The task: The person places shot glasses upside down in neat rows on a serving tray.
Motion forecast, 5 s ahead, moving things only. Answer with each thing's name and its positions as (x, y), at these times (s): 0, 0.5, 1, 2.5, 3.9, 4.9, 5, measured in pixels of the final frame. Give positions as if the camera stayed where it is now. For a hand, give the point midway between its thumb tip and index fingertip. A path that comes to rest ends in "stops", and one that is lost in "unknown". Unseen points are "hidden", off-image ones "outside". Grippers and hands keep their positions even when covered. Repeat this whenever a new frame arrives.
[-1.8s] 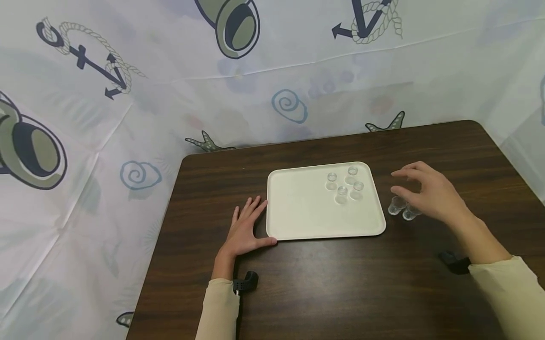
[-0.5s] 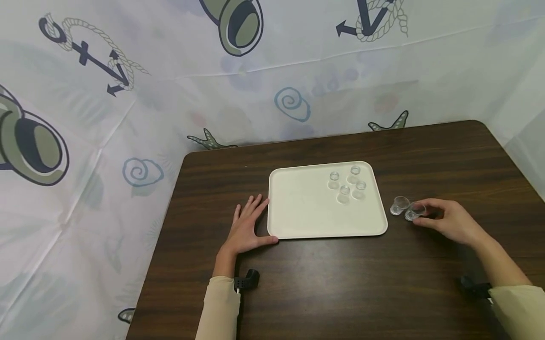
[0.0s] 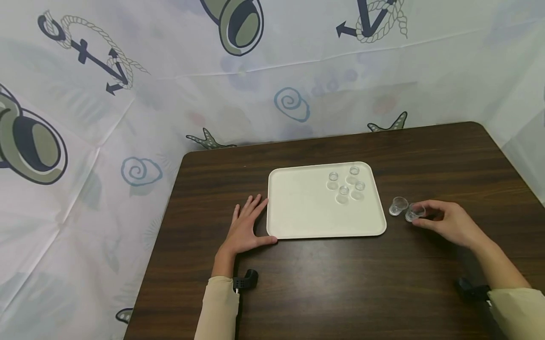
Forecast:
clear shot glass: (415, 212) (421, 209) (422, 194) (363, 203) hidden (364, 204) (365, 204)
right hand: (405, 214) (410, 211) (415, 196) (358, 198) (359, 205) (352, 203) (352, 204)

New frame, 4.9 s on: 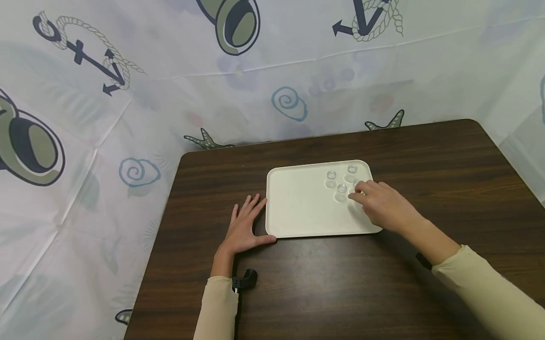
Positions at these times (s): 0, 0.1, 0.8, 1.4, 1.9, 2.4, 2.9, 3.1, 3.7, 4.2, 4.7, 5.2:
clear shot glass: (395, 204) (395, 204) (395, 204) (395, 204) (397, 204) (396, 202) (397, 198) (400, 194) (396, 188) (386, 185) (370, 195) (354, 206)
right hand: (350, 202) (350, 202) (380, 184) (396, 197) (387, 206) (385, 206) (386, 202) (389, 198) (389, 190) (380, 188) (364, 196) (351, 203)

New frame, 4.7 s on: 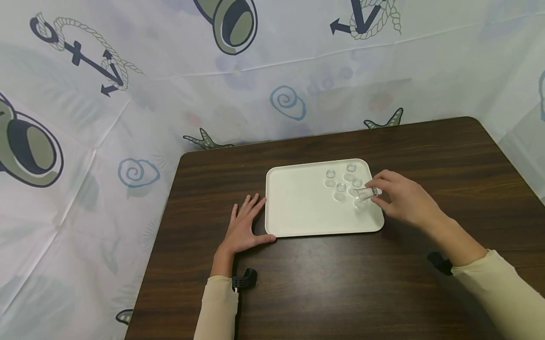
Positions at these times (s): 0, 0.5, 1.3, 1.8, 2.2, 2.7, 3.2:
clear shot glass: (369, 194) (353, 205) hidden hidden (346, 208) stops
right hand: (363, 194) (350, 202) (342, 204) (340, 206) (337, 206) (339, 199) (361, 185)

